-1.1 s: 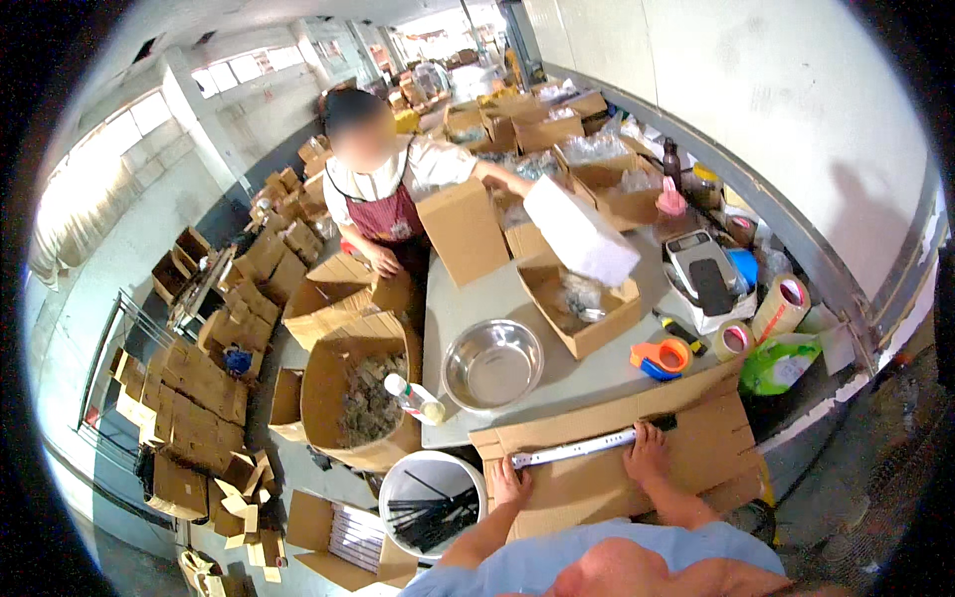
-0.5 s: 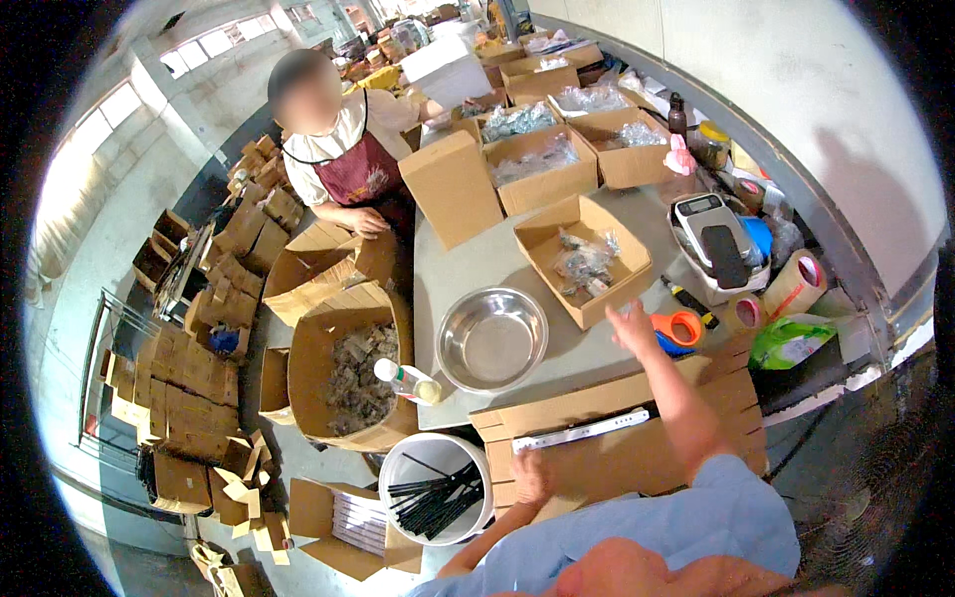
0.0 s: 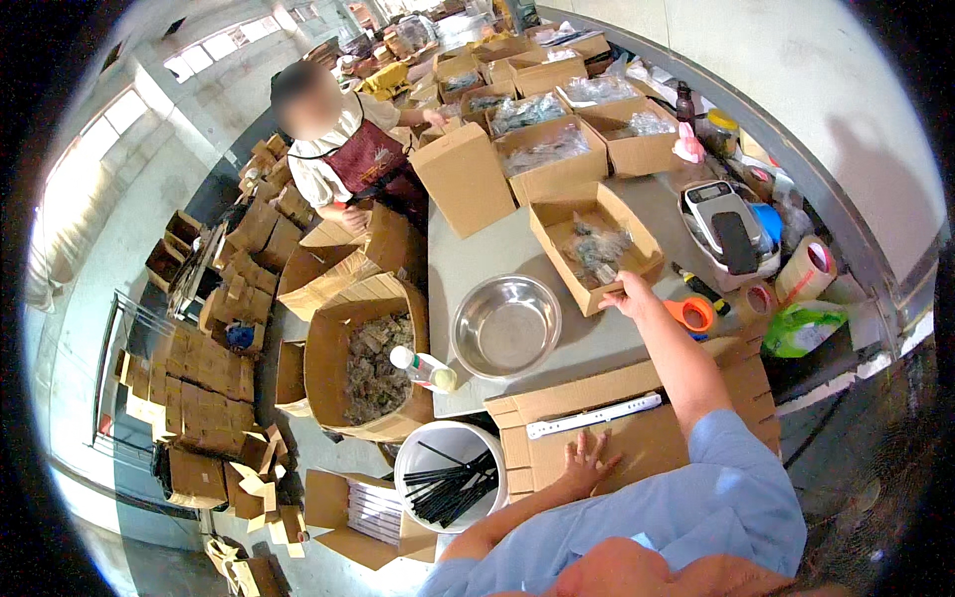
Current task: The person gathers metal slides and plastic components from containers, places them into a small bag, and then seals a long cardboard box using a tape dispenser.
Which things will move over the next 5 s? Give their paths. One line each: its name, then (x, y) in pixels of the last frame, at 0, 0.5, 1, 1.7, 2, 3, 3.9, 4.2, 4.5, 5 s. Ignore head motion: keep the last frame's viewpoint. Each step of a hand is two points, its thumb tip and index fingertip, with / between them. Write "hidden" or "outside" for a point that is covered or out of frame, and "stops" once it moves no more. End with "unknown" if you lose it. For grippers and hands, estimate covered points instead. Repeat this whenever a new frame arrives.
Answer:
shallow open cardboard box: (595, 246) (615, 277) (591, 362) (629, 331) (607, 340) (600, 262) stops
bunch of clear plastic hardware bags: (598, 251) (628, 300) (610, 388) (604, 436) (606, 447) (603, 445) (602, 441) (601, 441) (590, 443) (600, 436)
left hand: (599, 476)/(619, 455) (581, 472)/(602, 442) (592, 469)/(598, 437) (606, 486)/(600, 443) (606, 478)/(598, 439) (585, 469)/(564, 437) (574, 466)/(576, 441) (573, 466)/(574, 439) (587, 499)/(594, 463) (571, 473)/(564, 416)
right hand: (614, 274)/(609, 280) (658, 347)/(651, 327) (657, 416)/(656, 384) (687, 400)/(688, 373) (680, 400)/(676, 374) (634, 453)/(635, 429) (587, 469)/(589, 464) (593, 472)/(594, 466) (618, 435)/(621, 426) (624, 462)/(616, 445)

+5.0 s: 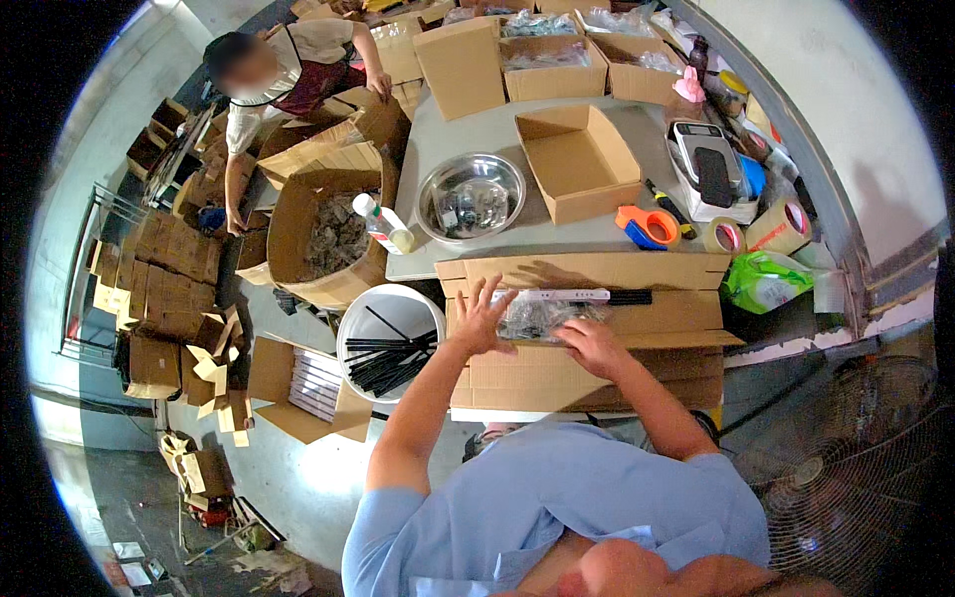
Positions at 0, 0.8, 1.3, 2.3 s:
small clear bag of dark parts: hidden hidden (465, 207) (500, 237)
left hand: (511, 356)/(514, 295) (526, 344)/(524, 320) (529, 346)/(526, 316) (530, 342)/(525, 309)
right hand: (566, 355)/(561, 336) (569, 312)/(572, 299) (541, 257)/(546, 252) (533, 237)/(523, 218)

